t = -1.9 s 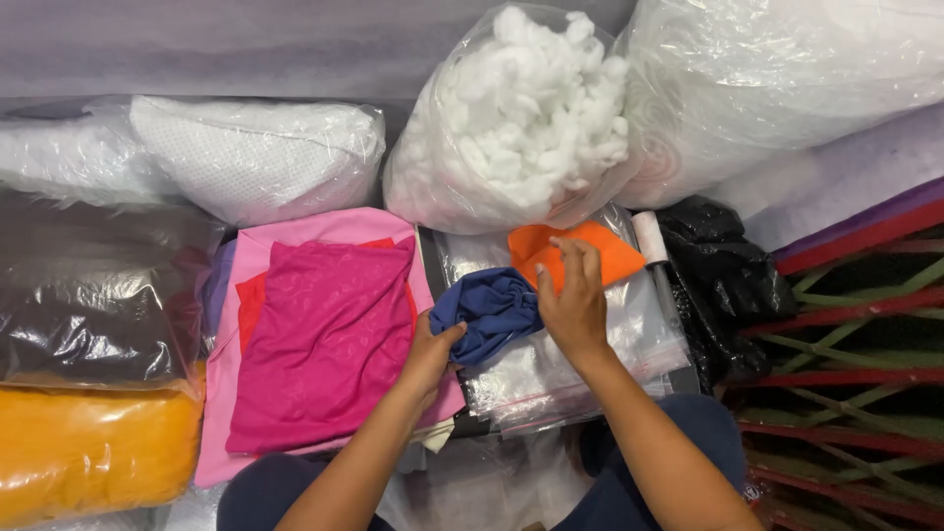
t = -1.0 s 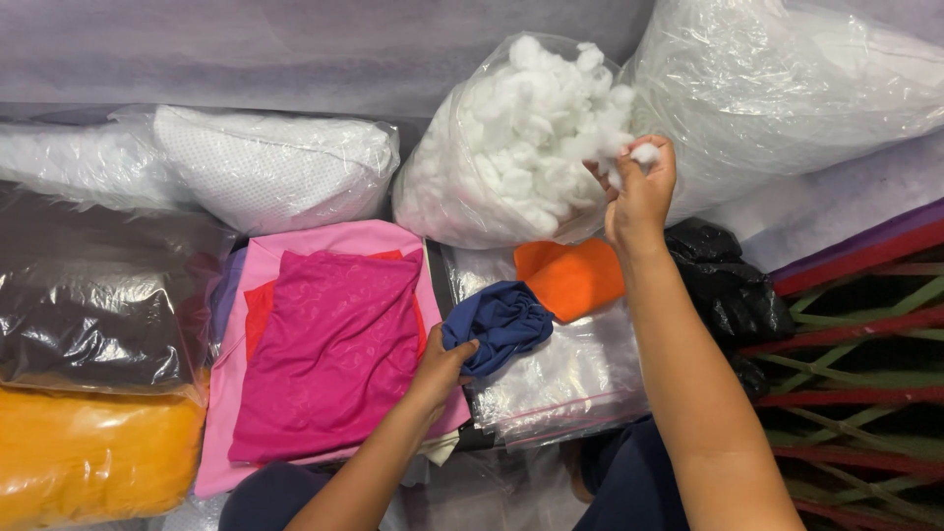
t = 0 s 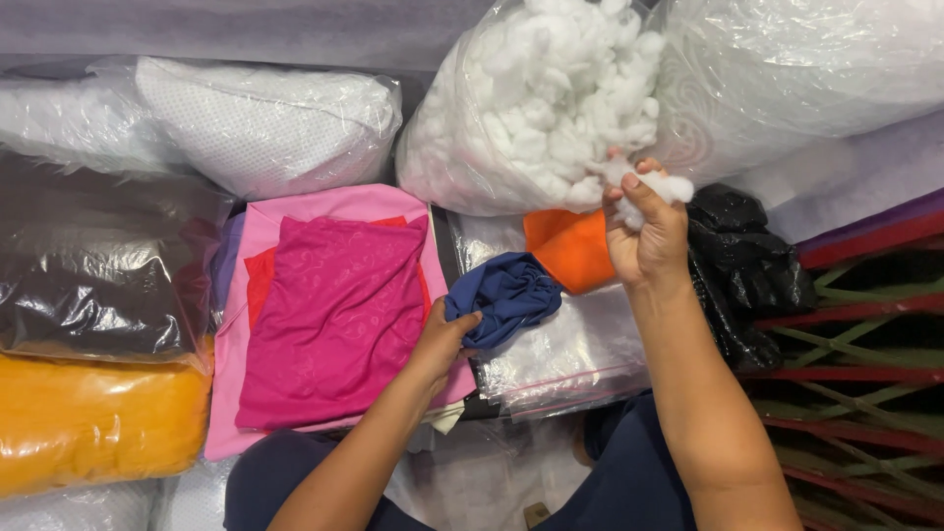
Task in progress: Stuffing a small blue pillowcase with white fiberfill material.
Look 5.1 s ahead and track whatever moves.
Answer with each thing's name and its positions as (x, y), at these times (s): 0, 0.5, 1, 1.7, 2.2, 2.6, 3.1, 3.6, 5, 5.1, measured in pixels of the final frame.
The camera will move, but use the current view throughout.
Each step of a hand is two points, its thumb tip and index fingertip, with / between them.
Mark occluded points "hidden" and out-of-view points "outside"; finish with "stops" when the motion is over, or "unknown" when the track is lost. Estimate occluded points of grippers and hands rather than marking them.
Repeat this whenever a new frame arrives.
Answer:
small blue pillowcase: (503, 298) (489, 293) (489, 290) (481, 297) (486, 299) (494, 311) (501, 308) (496, 305) (481, 290) (481, 292)
white fiberfill clump: (646, 189) (547, 266) (478, 308) (475, 306) (475, 306) (475, 306) (475, 306) (475, 306) hidden hidden
white fiberfill clump: hidden hidden hidden hidden hidden hidden (617, 118) (632, 142) (499, 284) (499, 284)
left hand: (481, 312)/(464, 299) (478, 307)/(461, 290) (471, 302)/(455, 288) (470, 301)/(449, 288) (458, 301)/(431, 282) (478, 316)/(449, 285) (486, 311)/(447, 281) (483, 319)/(449, 280) (471, 296)/(437, 267) (465, 297)/(425, 267)
right hand: (626, 169)/(646, 171) (557, 222)/(538, 235) (477, 314)/(470, 301) (517, 277)/(524, 263) (540, 293)/(544, 284) (536, 310)/(537, 292) (593, 141)/(621, 94) (621, 150)/(610, 127) (535, 275)/(540, 270) (534, 274)/(539, 268)

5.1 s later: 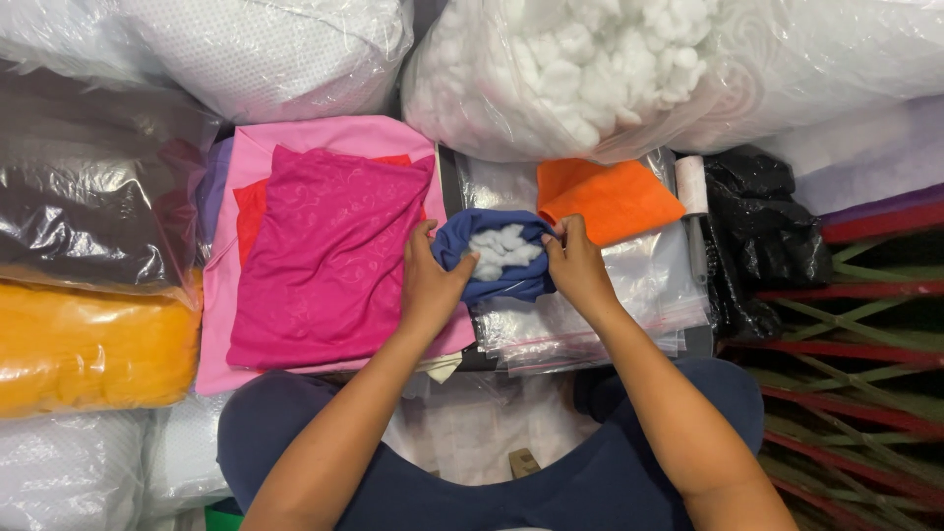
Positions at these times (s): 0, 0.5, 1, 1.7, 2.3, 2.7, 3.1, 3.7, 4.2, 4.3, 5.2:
small blue pillowcase: (494, 254) (509, 251) (513, 254) (511, 242) stops
white fiberfill clump: hidden hidden hidden hidden outside outside (494, 160) (470, 271) (505, 258) (440, 256) (444, 253)
left hand: (475, 257)/(435, 221) (500, 288)/(513, 262) (482, 259)/(457, 235) (477, 242)/(459, 212) (466, 231)/(455, 195) (519, 160)/(461, 79) (506, 128)/(524, 120) (493, 263)/(495, 251) (482, 251)/(481, 271) (464, 243)/(468, 261) (468, 268)/(452, 261)
right hand: (549, 239)/(555, 233) (545, 238)/(551, 221) (546, 244)/(558, 216) (577, 200)/(595, 176) outside outside (510, 212)/(518, 163) (479, 287)/(476, 261) (540, 236)/(543, 227) (599, 215)/(600, 203) (512, 261)/(509, 256)

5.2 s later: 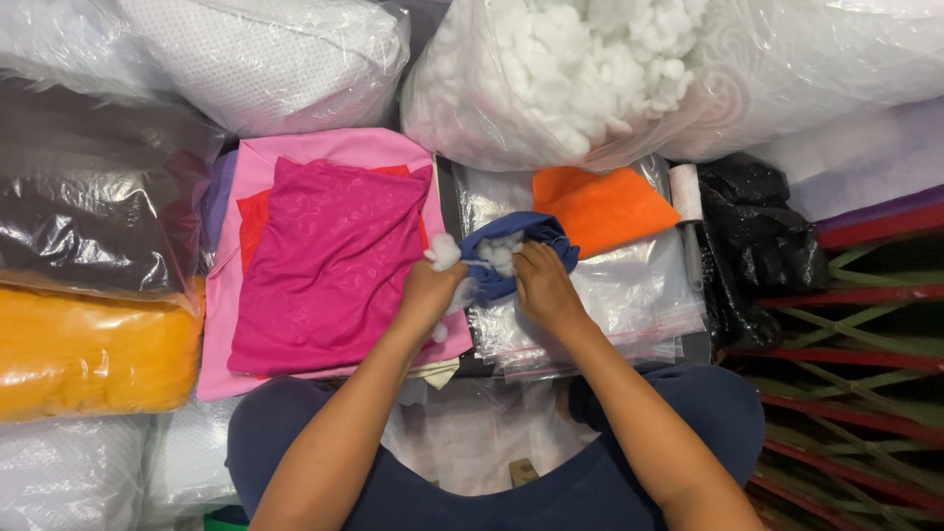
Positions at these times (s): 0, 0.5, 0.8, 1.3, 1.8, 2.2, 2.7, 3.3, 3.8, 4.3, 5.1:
small blue pillowcase: (516, 252) (516, 252) (516, 252) (516, 252) (516, 252) (516, 252) (516, 252) (504, 251) (502, 252) (492, 252) (509, 260)
white fiberfill clump: (445, 258) (425, 252) (482, 278) (491, 277) (447, 265) (442, 264) (462, 273) (508, 243) (509, 240) hidden hidden
left hand: (469, 273)/(454, 266) (455, 250)/(435, 247) (491, 304)/(467, 237) (495, 301)/(486, 259) (457, 284)/(463, 246) (460, 247)/(440, 241) (442, 251)/(430, 219) (477, 251)/(436, 233) (465, 255)/(464, 241) (462, 251)/(453, 237) (468, 268)/(457, 220)
right hand: (513, 265)/(509, 260) (500, 278)/(508, 253) (465, 297)/(471, 253) (491, 277)/(491, 264) (526, 278)/(508, 273) (483, 312)/(472, 298) (514, 266)/(504, 252) (506, 255)/(518, 225) (480, 270)/(476, 259) (543, 239)/(537, 221) (557, 252)/(569, 245)

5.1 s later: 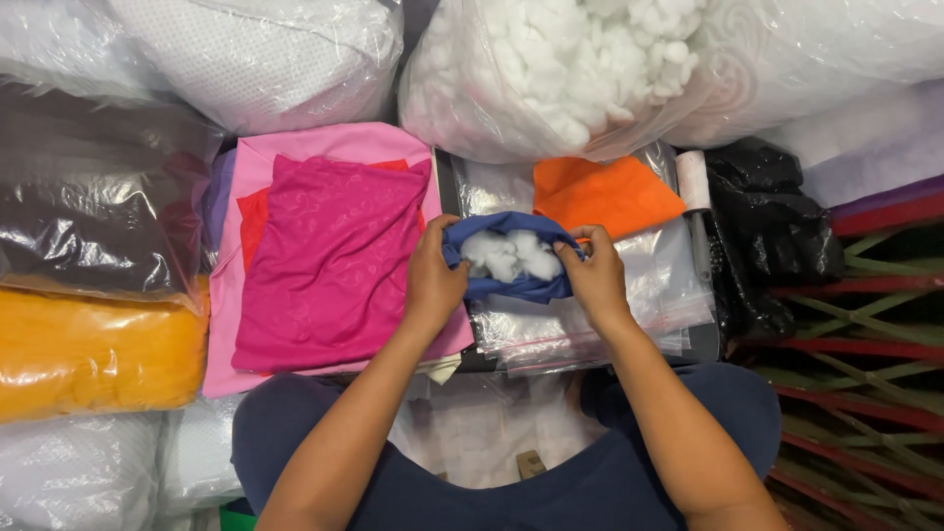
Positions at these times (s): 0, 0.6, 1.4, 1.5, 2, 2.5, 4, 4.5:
left hand: (469, 265)/(457, 218) (513, 291)/(512, 273) (519, 279)/(524, 251) (495, 256)/(485, 226) (480, 263)/(465, 230) (475, 288)/(474, 225) (458, 238)/(469, 245) (484, 246)/(468, 248)
right hand: (560, 248)/(572, 240) (555, 249)/(556, 247) (568, 265)/(578, 236) (569, 267)/(576, 236) (557, 242)/(565, 238) (573, 239)/(580, 234) (548, 254)/(570, 225) (522, 279)/(512, 269)

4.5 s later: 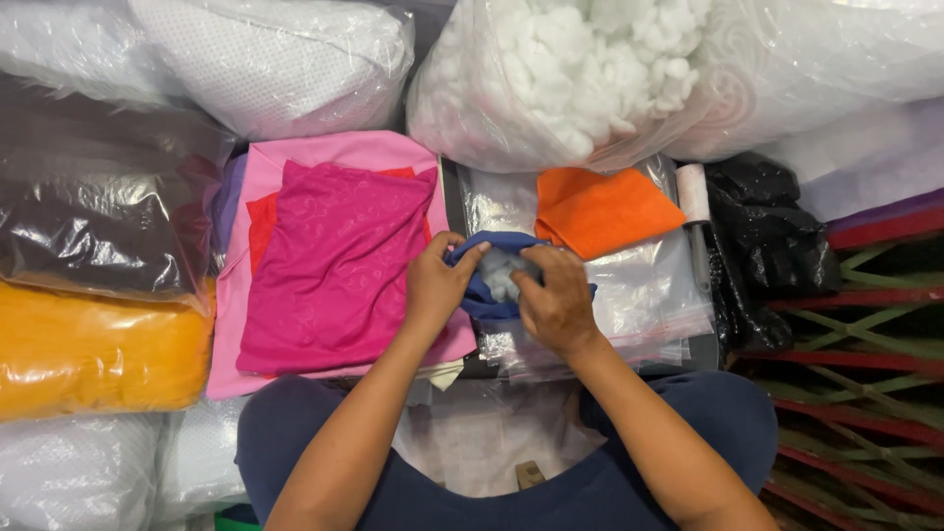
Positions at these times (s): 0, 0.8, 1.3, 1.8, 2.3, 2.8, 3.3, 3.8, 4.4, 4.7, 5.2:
small blue pillowcase: (509, 274) (528, 271) (518, 273) (517, 282) (514, 282) (507, 279) (504, 263) stops
white fiberfill clump: hidden hidden hidden hidden hidden outside outside (457, 285) (504, 273) (504, 280) (580, 265)
left hand: (486, 249)/(470, 251) (502, 279)/(508, 259) (496, 276)/(504, 253) (488, 269)/(495, 249) (467, 268)/(480, 243) (471, 275)/(486, 252) (445, 245)/(428, 201) (456, 245)/(479, 239) (483, 278)/(491, 257) (486, 282)/(503, 254) (437, 252)/(444, 256)
right hand: (523, 283)/(513, 272) (574, 102)/(596, 59) (543, 26)/(545, 31) (599, 100)/(590, 133) (543, 347)/(513, 334) outside (639, 22)/(663, 8) (453, 309)/(444, 260) (529, 255)/(525, 230) (521, 246)/(515, 233) (625, 197)/(599, 251)

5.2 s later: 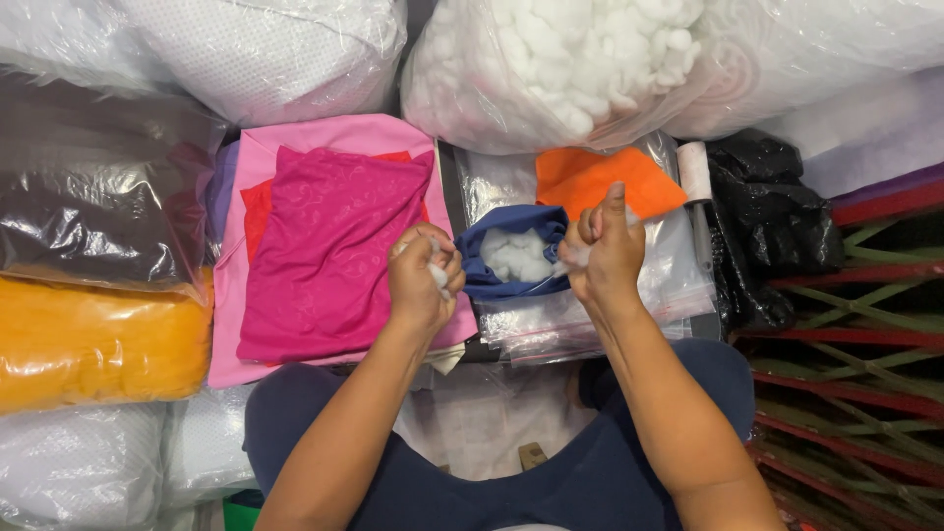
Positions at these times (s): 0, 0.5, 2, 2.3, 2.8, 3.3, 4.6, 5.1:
small blue pillowcase: (513, 252) (513, 252) (497, 251) (501, 252) (503, 249) (516, 251) (501, 261) (491, 272)
white fiberfill clump: (584, 251) (584, 254) (493, 240) (482, 245) hidden hidden hidden hidden
left hand: (439, 240)/(447, 243) (465, 207)/(498, 235) (480, 246)/(459, 224) (462, 231)/(464, 225) (489, 254)/(478, 210) (475, 259)/(500, 230) (474, 247)/(474, 240) (467, 237)/(460, 235)
right hand: (630, 181)/(603, 236) (647, 201)/(601, 245) (501, 238)/(505, 220) (493, 254)/(488, 245) (543, 244)/(555, 242) (560, 248)/(566, 234) (519, 260)/(552, 223) (513, 259)/(510, 232)

